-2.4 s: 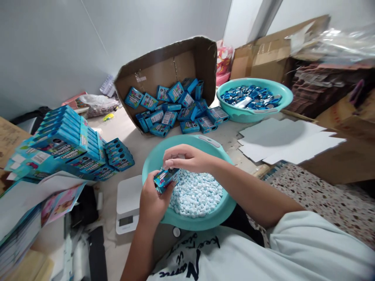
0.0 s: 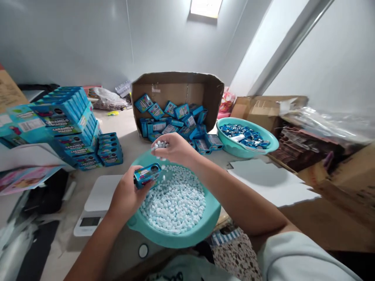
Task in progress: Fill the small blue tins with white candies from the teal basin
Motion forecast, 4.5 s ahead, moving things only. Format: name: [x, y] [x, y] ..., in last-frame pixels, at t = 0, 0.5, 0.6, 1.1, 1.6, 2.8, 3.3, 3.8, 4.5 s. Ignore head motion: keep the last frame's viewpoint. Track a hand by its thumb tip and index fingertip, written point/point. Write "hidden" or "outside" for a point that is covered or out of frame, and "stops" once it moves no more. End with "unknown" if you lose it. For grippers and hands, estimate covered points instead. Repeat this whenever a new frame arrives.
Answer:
handful of white candies: [161, 145] [159, 152] [159, 153] [157, 154] [156, 159] [152, 161] [152, 161] [151, 161] [149, 163]
right hand: [151, 153]/[152, 152] [149, 162]/[153, 157] [148, 163]/[153, 158] [147, 165]/[151, 160] [149, 169]/[151, 163] [148, 158]/[148, 161] [149, 158]/[145, 161] [152, 158]/[146, 161] [153, 158]/[145, 161]

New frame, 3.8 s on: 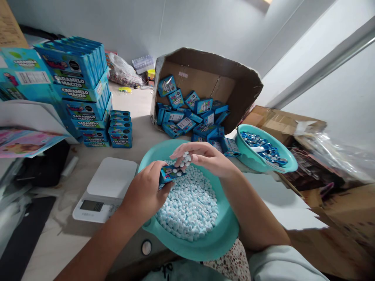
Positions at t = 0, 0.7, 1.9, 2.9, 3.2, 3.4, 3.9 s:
small blue candy tin: [170, 173] [170, 174] [167, 173] [169, 171] [141, 160] [109, 163] [110, 166]
left hand: [168, 179]/[168, 165] [168, 180]/[168, 167] [170, 177]/[165, 166] [172, 176]/[163, 163] [149, 167]/[131, 149] [118, 169]/[106, 151] [83, 150]/[88, 140]
right hand: [190, 158]/[174, 157] [194, 160]/[174, 159] [172, 164]/[169, 152] [179, 151]/[172, 154] unknown

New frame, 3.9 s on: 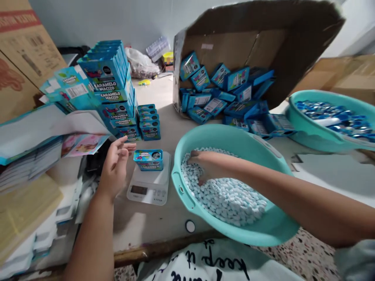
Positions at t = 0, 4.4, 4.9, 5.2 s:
left hand: [128, 147]/[127, 138] [140, 163]/[143, 162] unknown
right hand: [201, 183]/[187, 165] [194, 116]/[195, 119] stops

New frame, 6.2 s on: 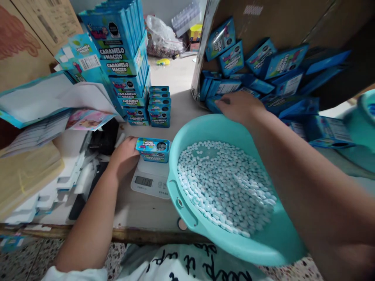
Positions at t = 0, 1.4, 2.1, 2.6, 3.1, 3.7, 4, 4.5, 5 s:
small blue candy tin: [153, 150] [199, 156] [138, 131] [152, 140] [149, 141] [142, 148] [141, 150] [143, 152] [143, 154]
left hand: [142, 147]/[143, 145] [179, 165]/[209, 156] [143, 136]/[132, 127] [155, 150]/[146, 133] [158, 153]/[155, 142] [149, 168]/[150, 151] [151, 170]/[153, 150] [149, 170]/[153, 148] [95, 142]/[130, 123]
right hand: [214, 101]/[219, 104] [189, 185]/[176, 172] [190, 185]/[182, 166] [189, 184]/[181, 165] [186, 180]/[180, 165] stops

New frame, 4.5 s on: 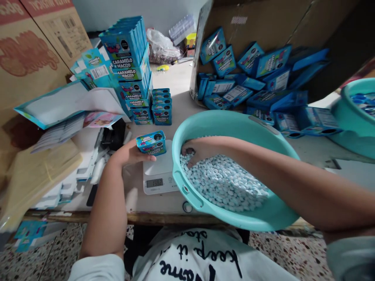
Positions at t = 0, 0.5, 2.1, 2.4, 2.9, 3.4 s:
small blue candy tin: [151, 144] [152, 144] [178, 139] [160, 132] [155, 141] [155, 143]
left hand: [157, 158]/[159, 141] [114, 131]/[139, 119] [168, 142]/[188, 131] [168, 138]/[163, 122] [161, 151]/[156, 129] [131, 119]/[146, 123]

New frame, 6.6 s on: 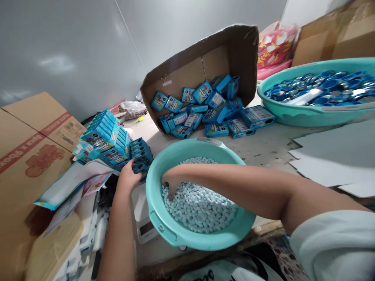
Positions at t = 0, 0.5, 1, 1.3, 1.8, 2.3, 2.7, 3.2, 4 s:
small blue candy tin: [139, 166] [144, 157] [146, 155] [146, 154] [145, 153] [144, 153] [141, 155] stops
left hand: [139, 172]/[136, 158] [151, 165]/[149, 148] [152, 161]/[151, 149] [151, 160]/[151, 148] [150, 158]/[150, 148] [148, 157]/[149, 143] [116, 178]/[115, 176] [150, 162]/[148, 163] [154, 159]/[152, 160]
right hand: [172, 203]/[168, 190] [172, 203]/[168, 191] [164, 196]/[165, 188] unknown

